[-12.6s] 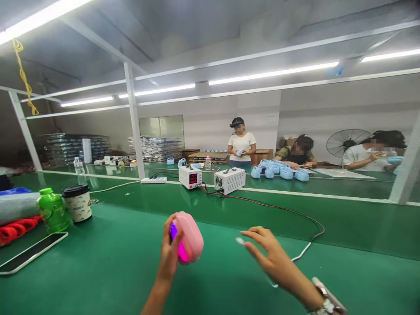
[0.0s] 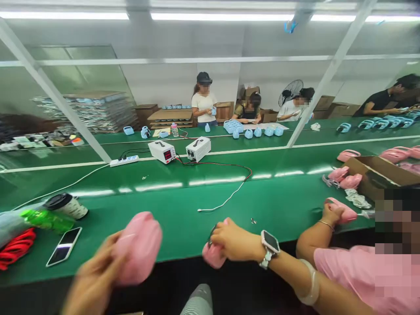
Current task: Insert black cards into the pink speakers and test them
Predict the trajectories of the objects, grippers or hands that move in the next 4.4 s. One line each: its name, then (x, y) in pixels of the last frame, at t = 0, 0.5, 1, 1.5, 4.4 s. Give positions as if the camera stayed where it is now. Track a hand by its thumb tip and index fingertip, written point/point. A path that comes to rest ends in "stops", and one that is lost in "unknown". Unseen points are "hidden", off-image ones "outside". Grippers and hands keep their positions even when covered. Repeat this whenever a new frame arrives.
white charging cable: (225, 201) (225, 201) (225, 201) (216, 175) (200, 185)
pink speaker: hidden (213, 186) (223, 190) stops
pink speaker: (215, 250) (233, 181) (229, 185) stops
right hand: (223, 252)/(221, 252) (233, 188)/(232, 191) (231, 185)/(226, 182) (229, 168)/(228, 171) (247, 208)/(250, 220)

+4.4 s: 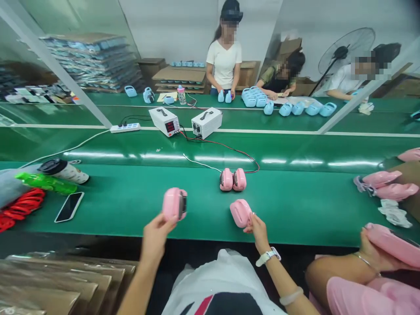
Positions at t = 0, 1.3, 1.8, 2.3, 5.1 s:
pink speaker: (175, 205) (226, 195) stops
pink speaker: (241, 214) (241, 194) stops
left hand: (177, 206)/(178, 207) (215, 212)/(209, 205) unknown
right hand: (251, 211)/(250, 223) (239, 185)/(241, 186) unknown

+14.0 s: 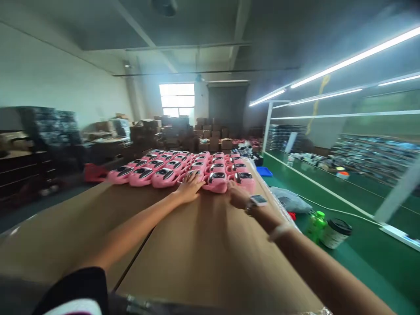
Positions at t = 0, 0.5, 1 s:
pink speaker: (192, 179) (310, 241) hidden
pink speaker: (216, 182) (346, 228) hidden

